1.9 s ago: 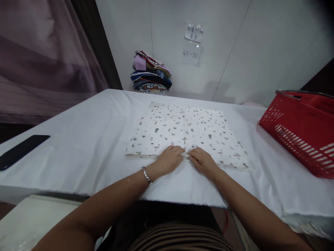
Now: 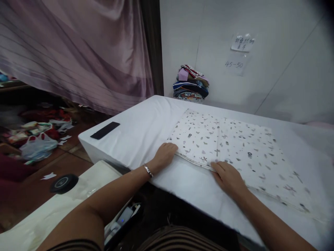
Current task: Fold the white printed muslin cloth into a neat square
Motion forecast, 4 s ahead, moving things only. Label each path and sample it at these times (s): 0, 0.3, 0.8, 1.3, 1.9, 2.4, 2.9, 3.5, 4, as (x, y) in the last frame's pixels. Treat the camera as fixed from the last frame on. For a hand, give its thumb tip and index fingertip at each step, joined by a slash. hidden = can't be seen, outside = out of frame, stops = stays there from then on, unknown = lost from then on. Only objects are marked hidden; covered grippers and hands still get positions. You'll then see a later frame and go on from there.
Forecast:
white printed muslin cloth: (224, 145) (225, 144) (223, 144) (223, 144) (221, 144) (218, 142) stops
left hand: (173, 152)/(177, 153) (166, 151)/(174, 152) (170, 152)/(173, 152) (160, 149)/(165, 149) (171, 153)/(176, 153) (180, 146)/(181, 139) (177, 146)/(178, 139) (178, 138)/(177, 132) (167, 140)/(166, 136)
right hand: (215, 170)/(211, 166) (212, 170)/(208, 169) (211, 171)/(207, 166) (211, 170)/(206, 167) (210, 170)/(205, 167) (204, 175)/(202, 159) (241, 156)/(246, 149) (262, 163)/(267, 157) (244, 157)/(245, 149)

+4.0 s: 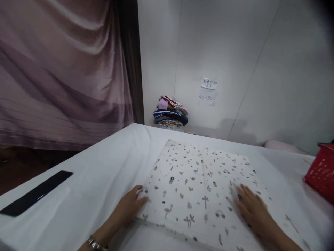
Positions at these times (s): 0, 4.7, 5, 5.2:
left hand: (144, 196)/(142, 187) (219, 154)/(216, 151) (215, 154)/(211, 151) (214, 157)/(208, 152)

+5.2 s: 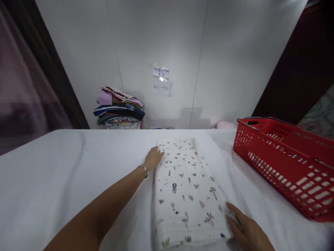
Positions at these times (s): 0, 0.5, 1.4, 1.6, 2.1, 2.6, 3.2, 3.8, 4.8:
white printed muslin cloth: (186, 183) (186, 183) (186, 183) (185, 184) (184, 184) (184, 185) (167, 196) (169, 196) (138, 191)
left hand: (163, 153)/(159, 149) outside/(165, 216) (164, 245)/(169, 240) outside/(158, 248) outside outside (91, 243)/(94, 239) (101, 229)/(106, 216) (80, 184)/(80, 183)
right hand: (229, 217)/(227, 204) (231, 214)/(227, 203) (236, 207)/(232, 197) (228, 211)/(225, 201) (230, 218)/(226, 205) (230, 221)/(229, 207) outside/(190, 231) (200, 176)/(206, 167) (167, 149)/(169, 143)

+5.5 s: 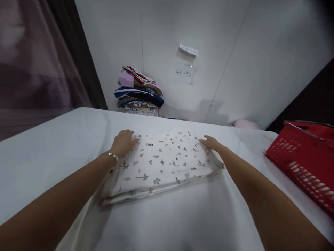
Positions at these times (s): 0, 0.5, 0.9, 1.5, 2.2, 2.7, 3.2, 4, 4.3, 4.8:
white printed muslin cloth: (163, 160) (161, 160) (161, 159) (161, 159) (161, 159) (163, 158) (171, 158) (175, 160) stops
left hand: (137, 140)/(133, 134) (203, 181)/(202, 168) (220, 166)/(215, 165) (215, 166)/(217, 159) (220, 165)/(216, 164) (217, 168)/(217, 167) (174, 179)/(178, 177) (132, 200)/(141, 192) (127, 213)/(140, 200) (117, 211)/(133, 191)
right hand: (200, 140)/(203, 136) (225, 157)/(220, 161) (225, 166)/(223, 157) (222, 167)/(219, 157) (225, 167)/(222, 158) (223, 164)/(221, 157) (223, 166)/(221, 160) (223, 166)/(222, 158) (223, 166)/(221, 158) (225, 166)/(223, 159)

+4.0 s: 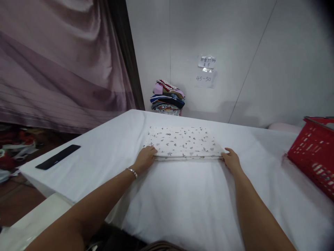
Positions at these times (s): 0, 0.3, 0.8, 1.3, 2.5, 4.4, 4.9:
white printed muslin cloth: (183, 143) (182, 144) (182, 143) (180, 145) (180, 149) (175, 147) (175, 147)
left hand: (153, 156)/(158, 154) (150, 160)/(157, 157) (146, 159)/(154, 153) (142, 160)/(150, 156) (141, 167)/(150, 158) (139, 163)/(147, 153) (146, 152)/(143, 154)
right hand: (222, 154)/(224, 149) (223, 153)/(224, 148) (224, 153)/(225, 149) (224, 156)/(222, 153) (206, 168)/(200, 159) (227, 165)/(224, 156) (217, 159)/(223, 161)

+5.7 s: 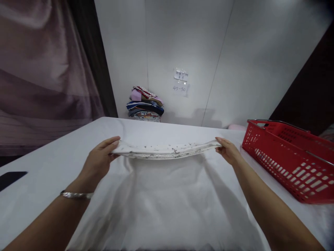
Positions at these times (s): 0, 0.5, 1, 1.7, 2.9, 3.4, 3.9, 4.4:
white printed muslin cloth: (167, 150) (185, 164) (175, 164) (175, 163) (168, 158) (177, 163) (178, 172) (179, 170)
left hand: (120, 143)/(120, 138) (111, 156)/(115, 137) (148, 141)/(145, 144) (148, 140)/(145, 144) (138, 151)/(133, 156) (144, 173)/(136, 180) (145, 187)/(130, 198) (156, 164)/(153, 170)
right hand: (217, 140)/(216, 138) (271, 134)/(269, 129) (198, 136)/(202, 135) (211, 148)/(212, 145) (192, 150)/(200, 148) (196, 164)/(203, 156) (203, 174)/(204, 164) (165, 172)/(163, 168)

